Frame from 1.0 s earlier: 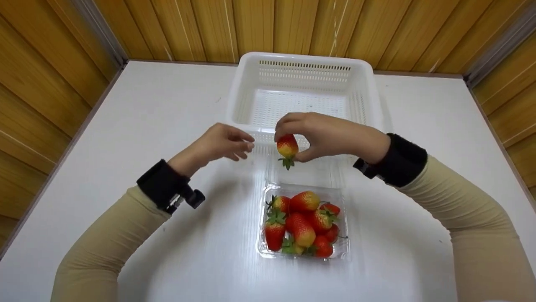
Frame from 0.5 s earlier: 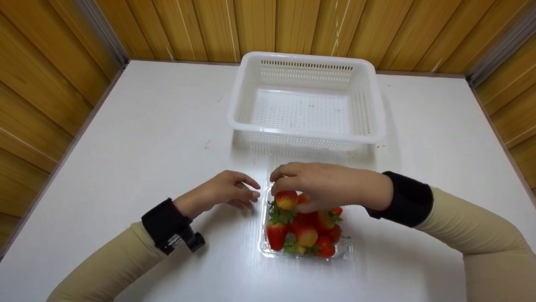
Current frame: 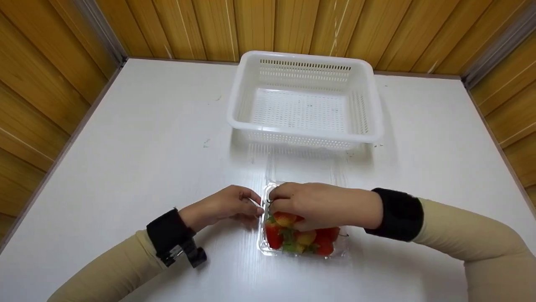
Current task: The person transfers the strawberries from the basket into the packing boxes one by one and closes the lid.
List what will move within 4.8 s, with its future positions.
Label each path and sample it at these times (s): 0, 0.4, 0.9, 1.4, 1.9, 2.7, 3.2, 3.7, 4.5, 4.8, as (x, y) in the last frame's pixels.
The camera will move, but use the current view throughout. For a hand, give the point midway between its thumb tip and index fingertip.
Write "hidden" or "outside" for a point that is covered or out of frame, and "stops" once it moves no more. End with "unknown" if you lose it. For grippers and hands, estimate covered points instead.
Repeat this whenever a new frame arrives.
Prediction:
red and yellow strawberry: (285, 218) (282, 222) (279, 225) (278, 224) (279, 221) (280, 211) (283, 222) (286, 230) (290, 188) (291, 186)
clear plastic clamshell box of strawberries: (303, 220) (303, 220) (303, 220) (303, 220) (303, 220) (305, 220) (307, 233) (311, 241) (312, 199) (312, 197)
left hand: (266, 214) (266, 215) (265, 214) (266, 215) (264, 211) (280, 178) (283, 180) (286, 184) (292, 146) (295, 145)
right hand: (288, 221) (285, 221) (282, 223) (281, 223) (283, 222) (366, 172) (374, 168) (377, 165) (370, 151) (364, 148)

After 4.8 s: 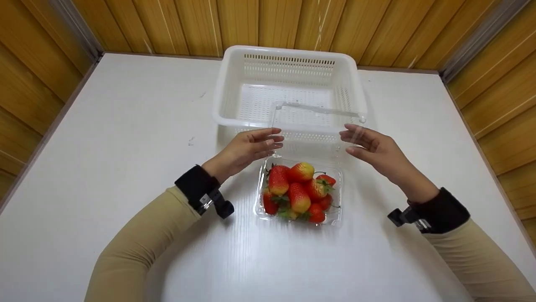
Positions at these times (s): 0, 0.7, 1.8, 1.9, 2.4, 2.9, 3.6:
red and yellow strawberry: (278, 180) (278, 171) (276, 165) stops
clear plastic clamshell box of strawberries: (299, 191) (300, 178) stops
left hand: (281, 140) (278, 142) (261, 189) (262, 192) (267, 197) stops
right hand: (349, 141) (345, 148) (335, 176) (334, 178) (330, 183) (331, 184) (349, 174)

